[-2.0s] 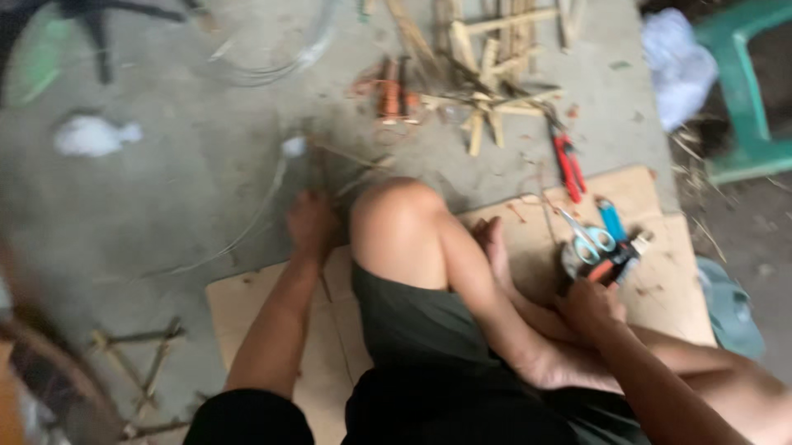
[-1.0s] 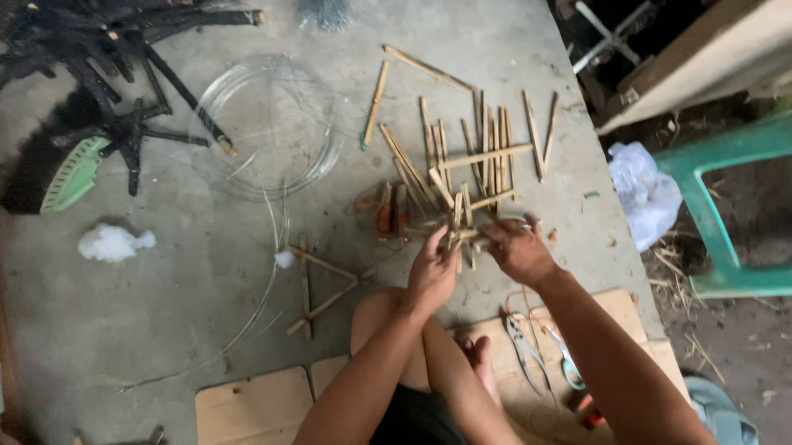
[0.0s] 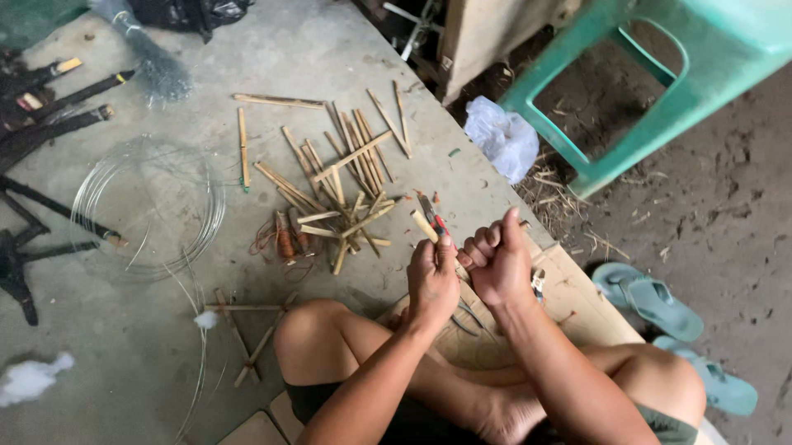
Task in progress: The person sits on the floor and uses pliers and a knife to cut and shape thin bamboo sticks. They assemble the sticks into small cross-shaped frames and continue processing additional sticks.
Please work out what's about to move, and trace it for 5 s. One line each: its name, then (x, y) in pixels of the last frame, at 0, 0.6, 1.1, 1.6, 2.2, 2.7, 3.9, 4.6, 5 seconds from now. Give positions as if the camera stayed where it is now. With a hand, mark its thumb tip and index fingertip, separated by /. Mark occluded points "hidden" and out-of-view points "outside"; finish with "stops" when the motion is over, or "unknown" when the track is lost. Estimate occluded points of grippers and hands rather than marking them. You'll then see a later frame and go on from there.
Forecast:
metal slip-joint pliers: (465, 316) (465, 316) (465, 316) (465, 316) (450, 286) (457, 285) (450, 268) stops
thin bamboo stick: (427, 229) (422, 279) (432, 288) (430, 293) (405, 304) (393, 277) (399, 289) stops
thin bamboo stick: (476, 256) (494, 259) (465, 238) (464, 240) (430, 243) (416, 216) (425, 233) (416, 232) (416, 234)
left hand: (449, 240)/(453, 251) (448, 271)/(453, 273) (457, 286)/(455, 281) (446, 283)/(457, 283) (412, 281)/(435, 274) (410, 265)/(416, 244) (420, 273)/(419, 254) (416, 274)/(418, 256) (412, 275)/(409, 255)
right hand: (515, 211)/(497, 242) (528, 212)/(511, 212) (463, 258)/(454, 266) (472, 256)/(467, 267) (455, 323)/(454, 295) (466, 309)/(459, 304) (481, 296)/(474, 279) (485, 291)/(474, 265) (482, 294)/(471, 266)

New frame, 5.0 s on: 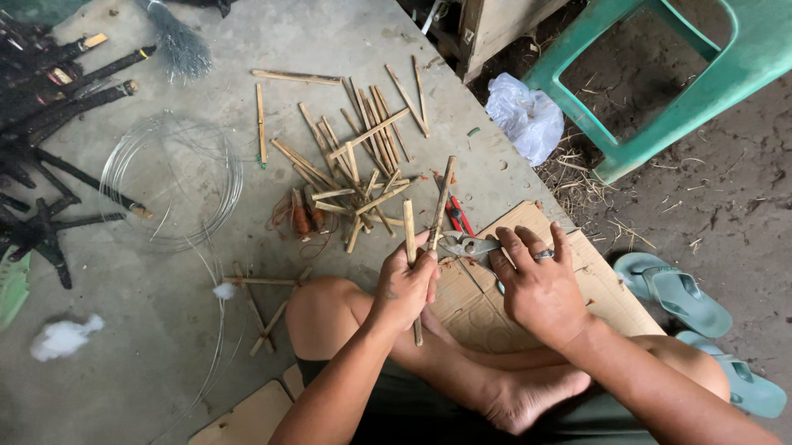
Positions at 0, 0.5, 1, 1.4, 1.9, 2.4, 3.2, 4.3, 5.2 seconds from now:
metal slip-joint pliers: (473, 247) (473, 256) (506, 279) (464, 297) (473, 298) (469, 317) stops
thin bamboo stick: (412, 267) (413, 268) (408, 262) (416, 236) (431, 219) (448, 207) hidden (416, 139) (416, 139)
thin bamboo stick: (439, 213) (443, 223) (435, 216) (423, 198) (434, 188) (457, 199) (425, 122) (433, 142) (433, 142)
thin bamboo stick: hidden hidden hidden hidden hidden hidden hidden (383, 184) (425, 223)
thin bamboo stick: hidden hidden hidden hidden hidden hidden hidden (392, 191) (476, 227)
left hand: (432, 255)/(430, 234) (435, 259)/(438, 240) (424, 251)/(432, 228) (427, 229)/(419, 221) (437, 205)/(430, 212) (463, 211)/(469, 211) (399, 247)/(393, 260) (356, 256)/(345, 242) (436, 263)/(441, 243)
right hand: (503, 279)/(494, 250) (509, 278)/(507, 265) (518, 288)/(498, 263) (486, 319)/(484, 307) (485, 336)/(488, 315) (470, 248)/(467, 256) (442, 156)/(451, 155) (436, 226)/(438, 211) (461, 256)/(452, 265)

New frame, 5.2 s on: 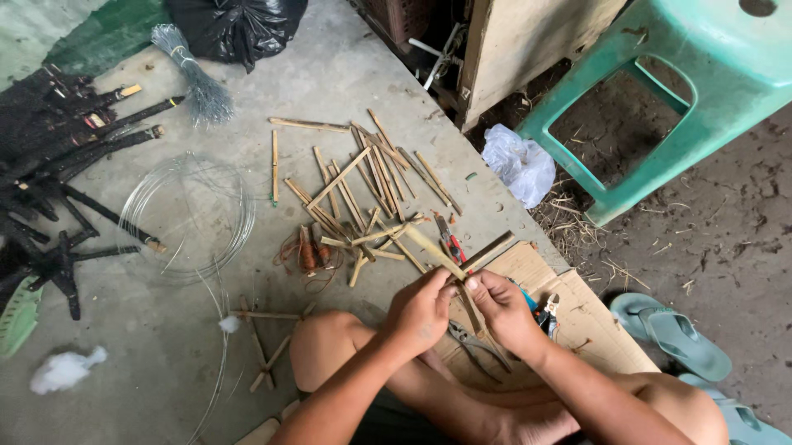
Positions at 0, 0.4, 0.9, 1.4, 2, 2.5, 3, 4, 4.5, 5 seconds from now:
thin bamboo stick: (436, 252) (430, 260) (440, 279) (449, 248) (453, 250) (463, 243) (456, 239) (454, 241) (460, 224) (566, 195)
thin bamboo stick: (483, 256) (474, 255) (489, 270) (433, 254) (450, 253) (452, 251) (439, 242) (439, 251) (444, 242) (392, 247)
left hand: (447, 289)/(452, 271) (449, 292)/(451, 283) (456, 301)/(469, 292) (450, 268)/(450, 272) (453, 265)/(458, 263) (459, 262)/(462, 263) (453, 258)/(448, 241) (446, 241)/(456, 260) (439, 232)/(458, 240) (389, 241)/(405, 245)
right hand: (469, 283)/(461, 293) (467, 286)/(462, 299) (478, 293)/(474, 304) (484, 270)/(499, 233) (466, 277)/(471, 284) (469, 274)/(465, 283) (474, 271)/(467, 285) (472, 271)/(468, 284) (473, 258)/(459, 268) (541, 233)/(541, 247)

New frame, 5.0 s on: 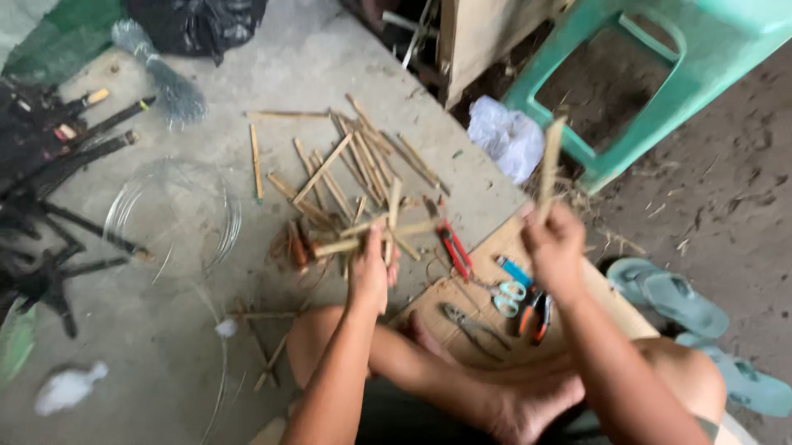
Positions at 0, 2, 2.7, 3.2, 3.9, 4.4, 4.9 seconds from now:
thin bamboo stick: (548, 173) (459, 216) (529, 197) (521, 199) (427, 118) (446, 137) (446, 152)
thin bamboo stick: (377, 237) hidden (390, 217) (391, 252) (397, 230) (394, 222) (397, 222)
left hand: (374, 232)/(390, 235) (423, 277)/(417, 278) (390, 242)/(397, 239) (389, 241)/(395, 249) (401, 237)/(405, 248) (398, 233)/(403, 244) (397, 228)/(406, 221)
right hand: (525, 214)/(526, 228) (445, 246)/(440, 267) (519, 222)/(505, 226) (496, 217)/(482, 215) (434, 139)/(444, 138) (455, 151)/(459, 152) (472, 190)/(477, 179)

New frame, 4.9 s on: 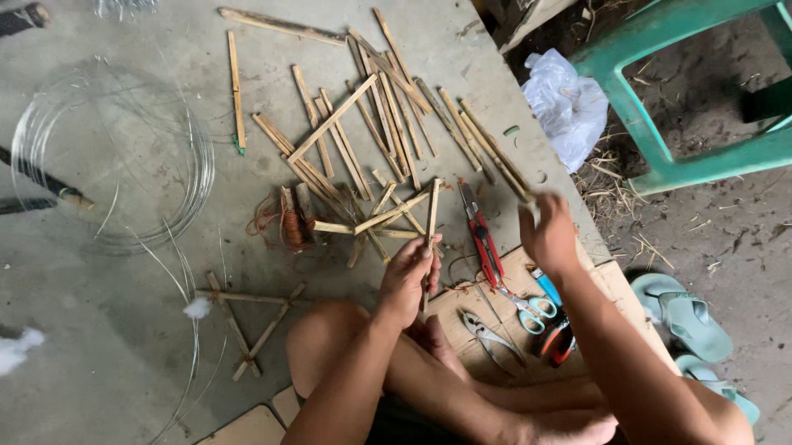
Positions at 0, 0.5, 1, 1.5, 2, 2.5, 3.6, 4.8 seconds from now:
metal slip-joint pliers: (489, 339) (489, 339) (489, 339) (489, 339) (489, 339) (472, 313) (566, 341) (539, 340)
thin bamboo stick: (429, 241) (432, 249) (441, 258) (451, 258) (447, 250) (454, 241) (500, 275) (506, 287)
left hand: (429, 251)/(440, 240) (427, 254)/(442, 254) (434, 262)/(450, 260) (448, 273)/(449, 248) (452, 268)/(452, 246) (452, 265)/(454, 244) (481, 303)/(491, 283) (488, 309)/(496, 310)
right hand: (522, 208)/(529, 195) (499, 324)/(503, 303) (556, 283)/(554, 279) (525, 316)/(528, 319) (519, 310)/(548, 307) (486, 326)/(493, 307) (538, 340)/(565, 313) (531, 336)/(546, 297)

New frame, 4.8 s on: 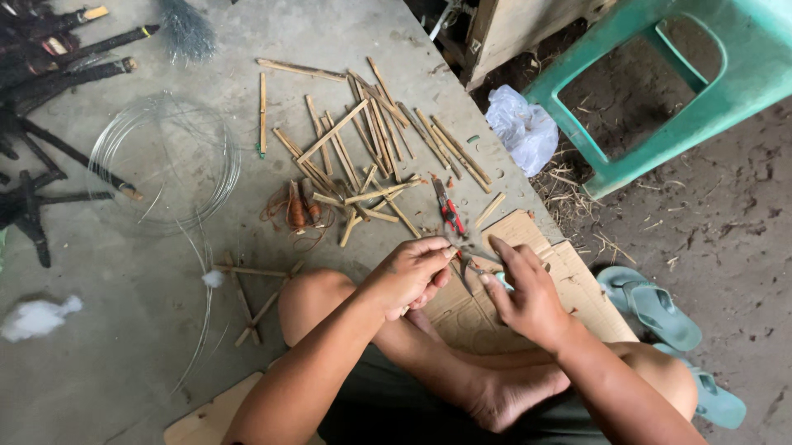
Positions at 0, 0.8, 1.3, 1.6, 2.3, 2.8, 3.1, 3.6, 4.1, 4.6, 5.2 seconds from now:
metal slip-joint pliers: (485, 261) (516, 252) (499, 249) (478, 243) (476, 242) (529, 236) (482, 240) (525, 243) (528, 276) (501, 252) (488, 254)
thin bamboo stick: (464, 235) (452, 237) (459, 249) (462, 253) (461, 243) (460, 242) (467, 246) (462, 245) (467, 245) (467, 257) (465, 249)
left hand: (449, 254)/(458, 259) (444, 255)/(447, 248) (449, 259)/(458, 245) (453, 260)/(462, 254) (454, 263)/(461, 254) (453, 266)/(460, 253) (458, 267)/(466, 259) (452, 265)/(463, 257) (455, 271)/(469, 259) stops
right hand: (488, 278)/(497, 239) (526, 282)/(487, 272) (491, 281)/(496, 242) (480, 274)/(497, 238) (487, 278)/(505, 247) (516, 267)/(527, 241) (492, 275)/(508, 248) (511, 275)/(524, 247) (504, 275)/(526, 253) (498, 272)/(506, 253) (501, 289)/(517, 262)

